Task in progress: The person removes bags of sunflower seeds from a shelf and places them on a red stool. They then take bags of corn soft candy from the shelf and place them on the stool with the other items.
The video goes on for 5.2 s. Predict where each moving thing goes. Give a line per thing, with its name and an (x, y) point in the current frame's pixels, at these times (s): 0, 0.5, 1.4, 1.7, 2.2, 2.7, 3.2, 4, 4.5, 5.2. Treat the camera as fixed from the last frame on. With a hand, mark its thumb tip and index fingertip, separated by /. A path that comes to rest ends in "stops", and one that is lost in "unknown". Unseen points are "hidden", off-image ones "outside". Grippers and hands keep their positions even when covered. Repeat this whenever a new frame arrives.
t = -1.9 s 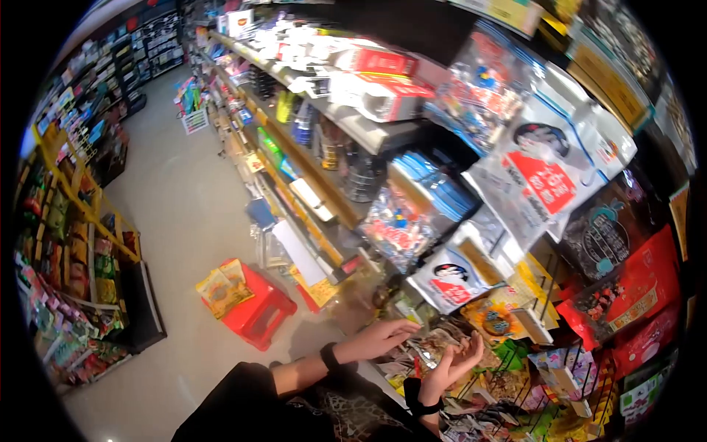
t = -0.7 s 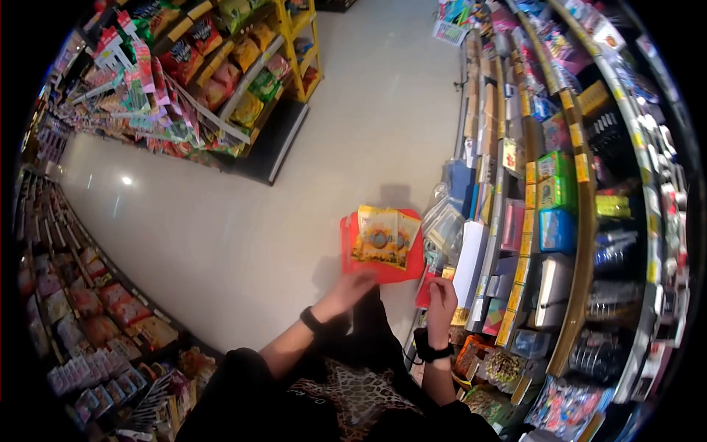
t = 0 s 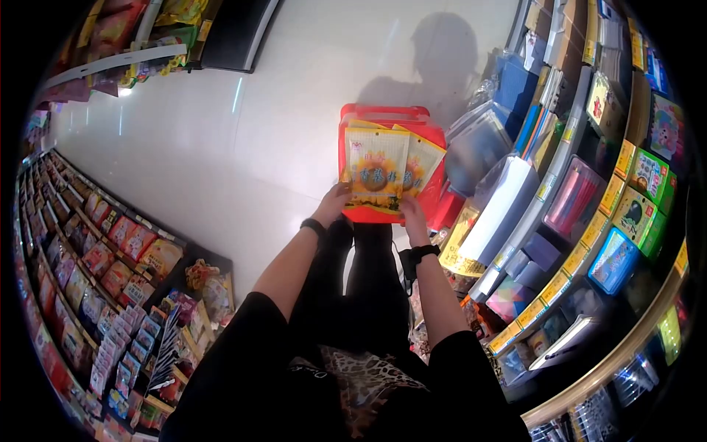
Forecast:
yellow sunflower seed bag: (374, 170) (362, 209) (397, 422) outside outside outside outside outside outside outside
left hand: (352, 191)/(350, 184) (345, 225)/(345, 206) (338, 425)/(354, 414) outside outside outside outside outside outside outside
right hand: (402, 202)/(403, 195) (379, 233)/(382, 234) (391, 438)/(387, 434) outside outside outside outside outside outside outside

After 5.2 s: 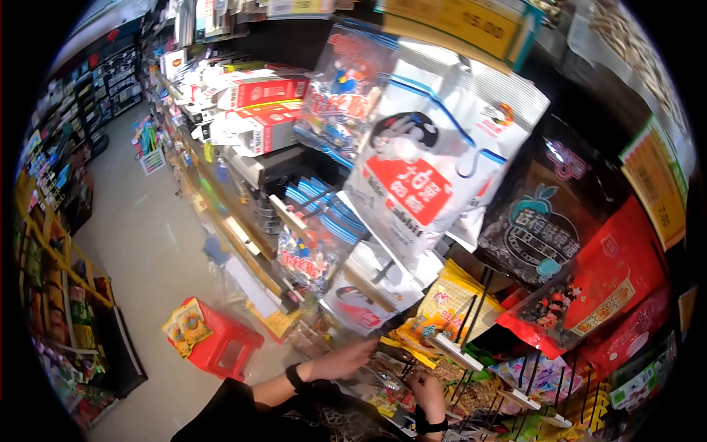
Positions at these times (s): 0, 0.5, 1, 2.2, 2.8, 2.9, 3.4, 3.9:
yellow sunflower seed bag: (191, 324) (191, 324) (191, 324) (191, 320) (206, 334) (208, 336) (181, 331) (170, 357)
left hand: (369, 359)/(378, 339) (234, 358)/(242, 343) (142, 375)/(141, 361) (179, 328)/(179, 329) (192, 341)/(194, 341) (193, 344)/(194, 343) (166, 347)/(167, 340) (150, 375)/(150, 366)
right hand: (408, 377)/(413, 379) (347, 363)/(362, 360) (198, 355)/(203, 346) (181, 302)/(187, 301) (203, 323)/(206, 325) (205, 325)/(207, 327) (179, 320)/(179, 320) (171, 351)/(173, 354)

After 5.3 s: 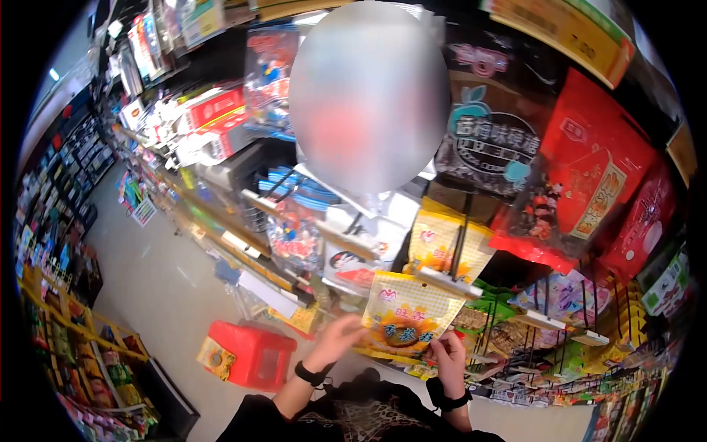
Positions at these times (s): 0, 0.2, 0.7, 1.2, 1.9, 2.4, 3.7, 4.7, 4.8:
yellow sunflower seed bag: (408, 319) (425, 315) (430, 309) (432, 299) (443, 269) stops
left hand: (366, 332)/(366, 328) (384, 324)/(383, 322) (387, 313)/(386, 308) (388, 310)/(386, 303) (378, 307)/(378, 292) (256, 346)/(261, 337) (164, 378)/(165, 374) (221, 372)/(226, 375) (218, 372)/(224, 374)
right hand: (431, 342)/(432, 344) (449, 339)/(449, 338) (454, 332)/(454, 331) (455, 327)/(456, 325) (458, 319)/(463, 317) (324, 353)/(328, 353) (171, 345)/(170, 345) (228, 356)/(232, 358) (230, 357)/(233, 360)

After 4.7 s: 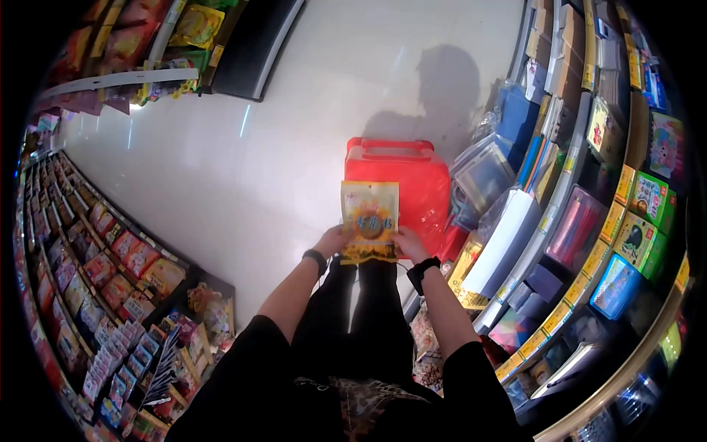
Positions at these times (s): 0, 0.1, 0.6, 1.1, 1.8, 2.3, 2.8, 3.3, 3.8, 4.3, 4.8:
yellow sunflower seed bag: (370, 222) (370, 229) (361, 309) outside outside outside outside outside outside outside outside
left hand: (356, 233)/(355, 229) (356, 239)/(356, 237) (314, 320)/(320, 305) outside outside outside outside outside outside outside outside
right hand: (391, 235)/(388, 234) (390, 243)/(387, 242) (360, 332)/(366, 306) outside outside outside outside outside outside outside outside

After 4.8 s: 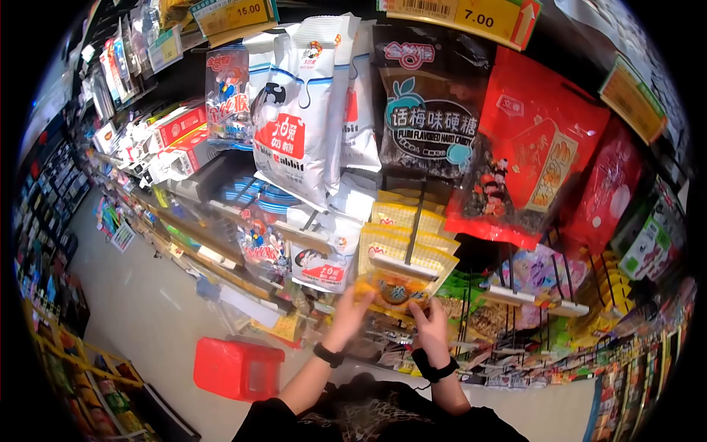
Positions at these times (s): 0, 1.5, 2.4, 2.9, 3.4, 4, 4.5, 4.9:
left hand: (371, 293)/(368, 286) outside/(323, 436) outside outside outside (326, 426)/(331, 415) (360, 399)/(366, 387) (410, 419)/(411, 406)
right hand: (412, 304)/(416, 300) outside outside outside outside (397, 433)/(399, 423) (439, 407)/(445, 399) (490, 399)/(492, 390)

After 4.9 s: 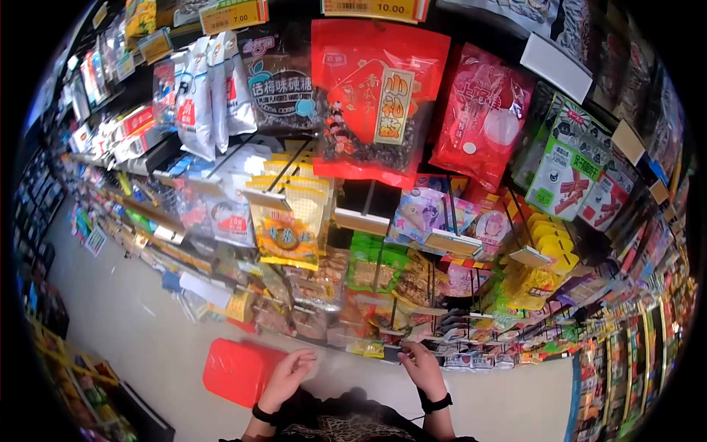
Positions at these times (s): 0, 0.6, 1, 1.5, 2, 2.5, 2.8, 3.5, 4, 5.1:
pastel cartoon pony candy bag: (433, 217) (433, 217) (433, 217) (433, 217) (423, 221) (439, 239) (443, 244) (464, 229) stops
left hand: (309, 366)/(312, 354) (345, 390)/(344, 377) (357, 379)/(357, 367) (365, 316)/(369, 305) (385, 257)/(380, 235) (406, 269)/(408, 262) (408, 273)/(406, 267) (469, 276)/(463, 261) (483, 281)/(475, 262) (473, 325)/(463, 304)
right hand: (402, 356)/(406, 347) (415, 366)/(416, 355) (422, 362)/(423, 351) (440, 291)/(448, 275) (429, 254)/(432, 243) (461, 260)/(452, 257) (465, 283)/(456, 271) (500, 262)/(502, 249) (484, 273)/(476, 268) (511, 334)/(507, 327)

